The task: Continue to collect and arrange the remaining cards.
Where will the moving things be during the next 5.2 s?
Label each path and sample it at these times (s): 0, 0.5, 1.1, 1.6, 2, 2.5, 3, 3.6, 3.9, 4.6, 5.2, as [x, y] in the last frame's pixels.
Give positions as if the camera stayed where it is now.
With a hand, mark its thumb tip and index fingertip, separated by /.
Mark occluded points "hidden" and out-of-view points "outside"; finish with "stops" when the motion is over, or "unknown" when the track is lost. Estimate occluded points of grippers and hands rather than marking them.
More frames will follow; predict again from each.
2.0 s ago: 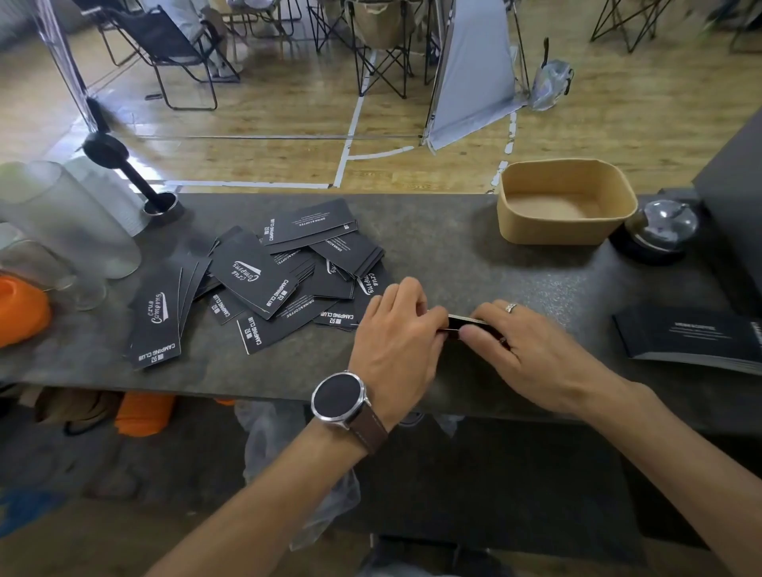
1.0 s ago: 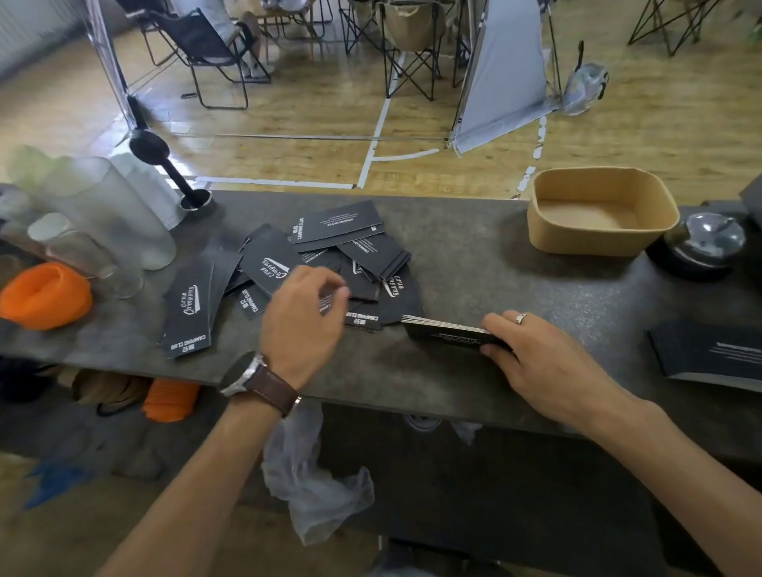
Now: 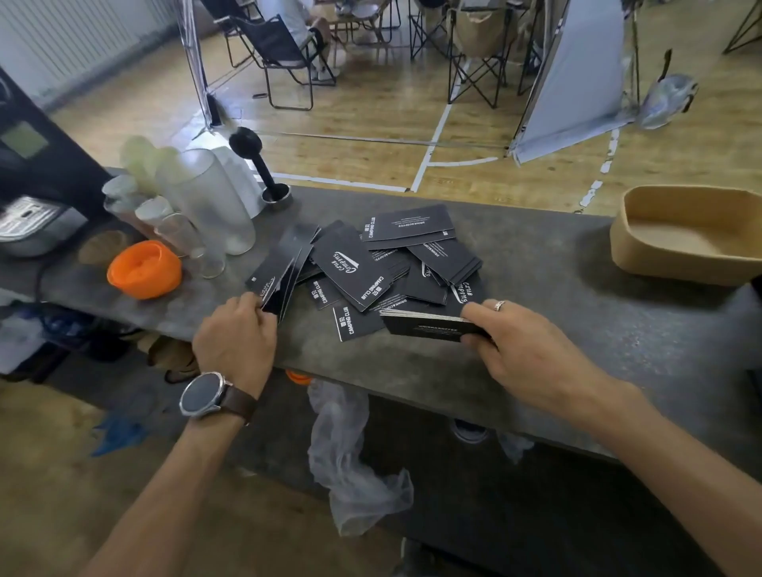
stack of black cards: [438, 327] [346, 314] [341, 317] [349, 321] [323, 319] [314, 320] [312, 320] [310, 315] [314, 321] [320, 321] [320, 324]
black card: [274, 289] [260, 298] [285, 331] [281, 301] hidden hidden hidden hidden hidden hidden hidden
black card: hidden hidden [263, 285] [263, 285] [263, 285] [262, 281] [264, 285] [261, 322] [271, 302] hidden hidden
black card: hidden hidden hidden hidden hidden hidden hidden [134, 271] [134, 271] [134, 271] [197, 278]
left hand: [257, 318]/[257, 318] [275, 320]/[247, 307] [292, 320]/[294, 323] [336, 308]/[327, 311] [313, 292]/[313, 276] [262, 300]/[248, 287] [261, 306]/[233, 295] [261, 316]/[265, 318] [297, 313]/[303, 315] [306, 292]/[310, 285] [250, 297]/[240, 288]
right hand: [464, 334]/[470, 335] [371, 320]/[377, 319] [364, 328]/[369, 325] [361, 333]/[368, 329] [342, 329]/[344, 322] [328, 331]/[337, 329] [329, 333]/[332, 331] [317, 322]/[335, 333] [299, 342]/[332, 332] [339, 335]/[342, 323] [337, 336]/[344, 329]

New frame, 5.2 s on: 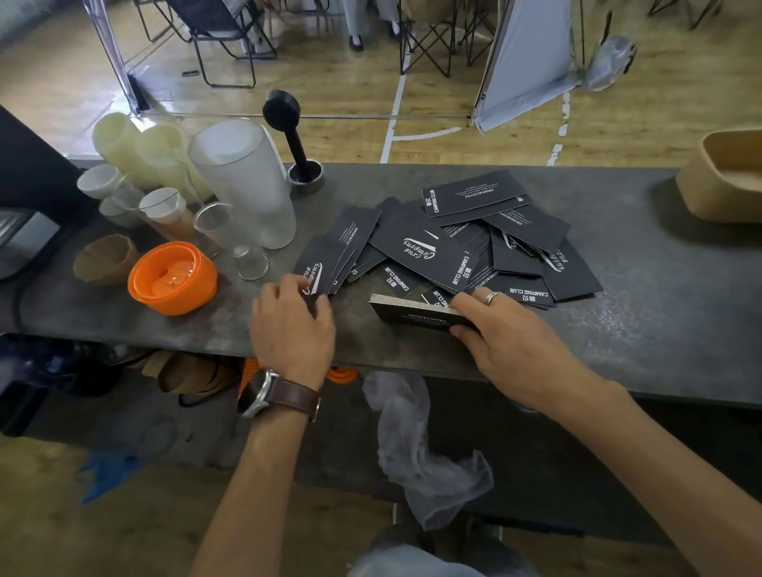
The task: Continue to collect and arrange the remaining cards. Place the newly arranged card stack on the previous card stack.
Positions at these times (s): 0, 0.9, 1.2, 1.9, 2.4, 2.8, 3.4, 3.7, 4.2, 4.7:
stack of black cards: [426, 314] [426, 310] [426, 310] [426, 308] [429, 307] [430, 306] [430, 306] [436, 304] [470, 310] [695, 323]
black card: [312, 276] [305, 285] [275, 312] [280, 294] [420, 333] [405, 298] hidden hidden hidden hidden
left hand: [323, 294]/[307, 285] [316, 322]/[285, 290] [278, 307]/[277, 293] [247, 304]/[272, 277] [388, 332]/[411, 326] [431, 317]/[444, 306] [415, 321]/[421, 284] [424, 309]/[411, 293] [462, 314]/[451, 296] [685, 325]/[672, 314]
right hand: [451, 324]/[455, 315] [461, 319]/[452, 301] [461, 320]/[452, 303] [459, 318]/[454, 302] [461, 317]/[454, 300] [437, 326]/[450, 307] [455, 318]/[449, 299] [462, 310]/[456, 295] [488, 320]/[485, 304] [718, 333]/[718, 321]

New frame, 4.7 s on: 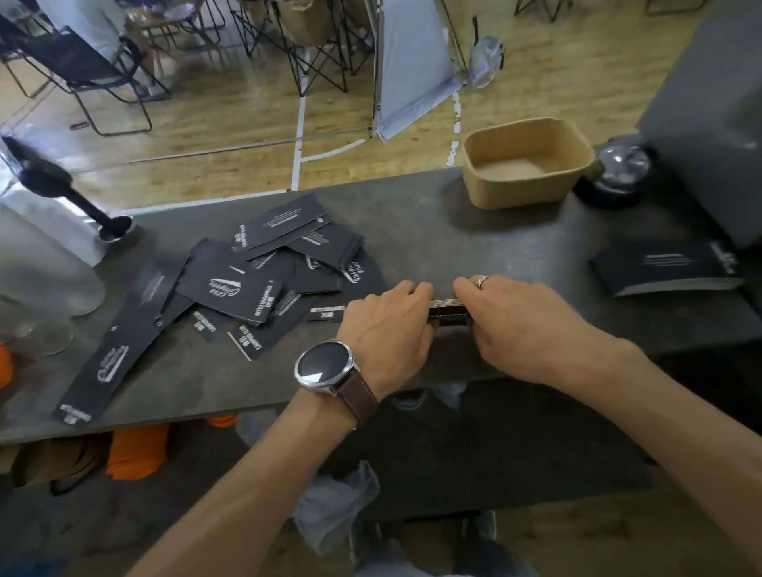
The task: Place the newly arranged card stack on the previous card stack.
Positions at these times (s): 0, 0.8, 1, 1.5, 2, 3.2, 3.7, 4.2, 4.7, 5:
stack of black cards: [446, 312] [522, 285] [546, 272] [595, 263] [612, 263] [596, 272] [596, 271] [595, 272] [648, 262] [648, 262]
left hand: [439, 315]/[424, 308] [569, 285]/[550, 276] [590, 268]/[567, 256] [647, 265]/[621, 249] [656, 281]/[633, 233] [629, 285]/[622, 244] [633, 292]/[620, 251] [615, 300]/[588, 235] [407, 300]/[375, 271] [244, 331]/[229, 320]
right hand: [470, 315]/[462, 306] [605, 288]/[610, 278] [638, 285]/[641, 255] [702, 286]/[714, 224] [724, 279]/[707, 223] [691, 296]/[666, 240] [690, 295]/[666, 242] [698, 287]/[680, 209] [453, 294]/[439, 245] [299, 325]/[307, 303]

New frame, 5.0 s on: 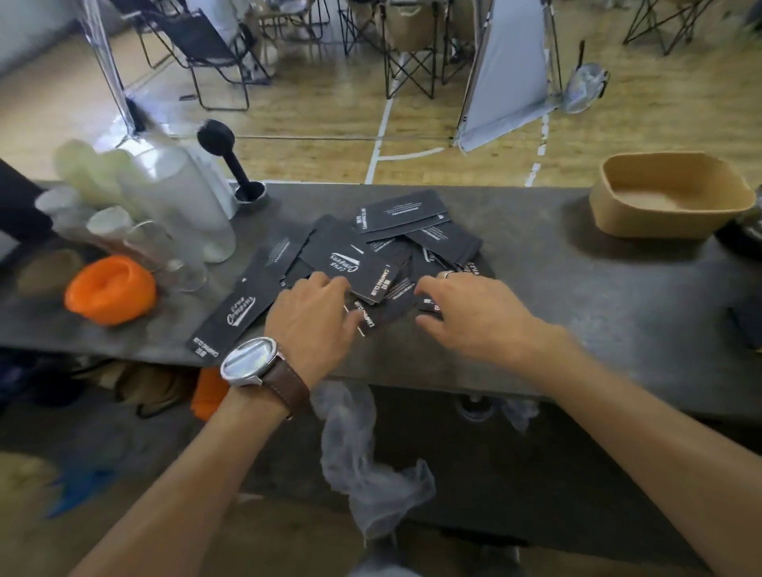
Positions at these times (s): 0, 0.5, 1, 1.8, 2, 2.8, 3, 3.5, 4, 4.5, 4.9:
thin stack of black cards: [238, 315] [240, 306] [284, 306] [347, 276] [389, 284] [401, 300] [384, 287] [370, 322] [349, 326] [368, 318] [373, 322]
black card: hidden [248, 254] [248, 254] [248, 254] [248, 254] [250, 254] [305, 289] [324, 296] hidden hidden hidden
left hand: [362, 307]/[346, 294] [253, 334]/[226, 303] [276, 336]/[268, 290] [361, 333]/[351, 305] [323, 299]/[314, 289] [265, 279]/[233, 258] [329, 319]/[299, 293] [359, 328]/[335, 323] [331, 321]/[316, 304] [352, 317]/[343, 305] [279, 272]/[266, 286]
right hand: [414, 312]/[421, 293] [308, 317]/[316, 301] [296, 309]/[308, 272] [361, 270]/[368, 294] [399, 268]/[406, 274] [415, 290]/[404, 287] [397, 287]/[396, 286] [364, 301]/[365, 315] [381, 316]/[364, 311] [392, 321]/[396, 322] [395, 325]/[400, 322]

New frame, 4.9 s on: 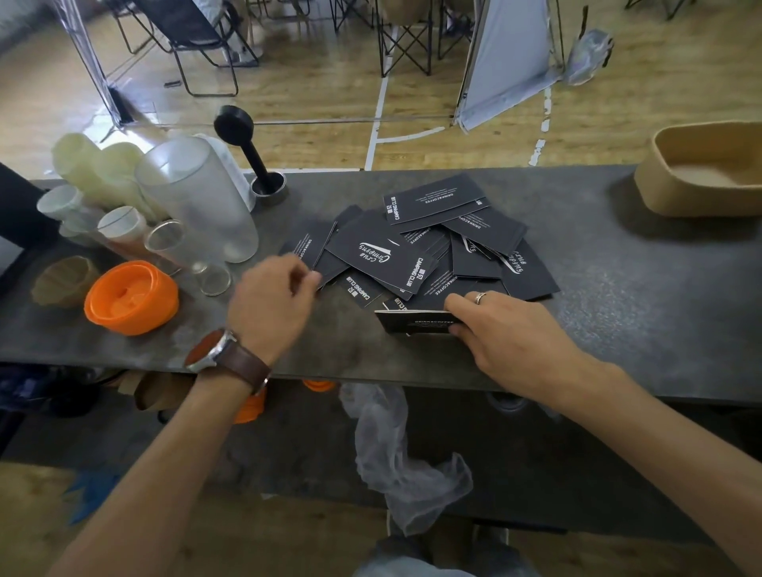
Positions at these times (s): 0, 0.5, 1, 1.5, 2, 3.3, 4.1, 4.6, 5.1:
black card: [301, 249] [299, 256] [306, 303] [325, 319] [361, 315] hidden hidden hidden hidden
black card: hidden hidden [301, 244] [301, 244] [301, 244] [301, 244] [314, 281] [336, 319] hidden
left hand: [318, 271]/[305, 287] [317, 265]/[284, 267] [331, 303]/[287, 292] [341, 321]/[347, 257] [318, 285]/[317, 285] [337, 272]/[326, 281] [304, 246]/[287, 254] [300, 293]/[295, 313] [388, 325]/[387, 297]
right hand: [450, 323]/[455, 320] [448, 322]/[453, 318] [448, 322]/[453, 317] [448, 322]/[453, 317] [446, 318]/[459, 320] [442, 324]/[455, 322] [441, 324]/[455, 321] [429, 340]/[458, 325] [447, 329]/[453, 324]

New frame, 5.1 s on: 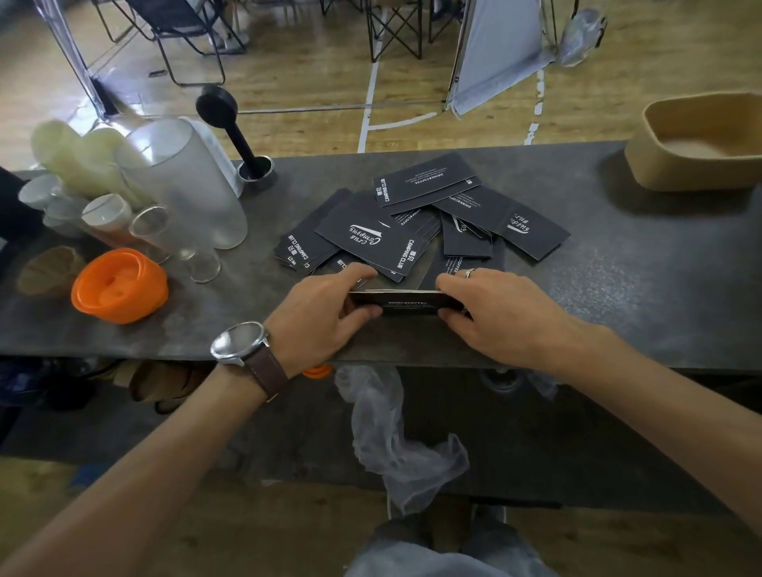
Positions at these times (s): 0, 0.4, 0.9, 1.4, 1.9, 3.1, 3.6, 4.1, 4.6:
thin stack of black cards: [407, 302] [439, 304] [454, 302] [468, 298] [469, 296] [470, 301] [462, 302] stops
black card: [370, 237] [370, 237] [370, 237] [374, 238] [352, 284] hidden hidden hidden hidden
black card: hidden hidden hidden hidden [365, 244] [365, 244] [369, 246] [380, 237] [380, 234]
left hand: [379, 305]/[377, 278] [421, 310]/[400, 304] [392, 243]/[379, 250] [358, 259]/[372, 226] [340, 272]/[341, 272] [460, 301]/[438, 289] [364, 267]/[384, 233] [366, 266]/[378, 247] [364, 229]/[362, 232]
right hand: [438, 307]/[444, 302] [452, 311]/[465, 308] [471, 308]/[483, 306] [483, 306]/[491, 296] [482, 303]/[498, 300] [479, 306]/[488, 304] [475, 311]/[496, 305] stops

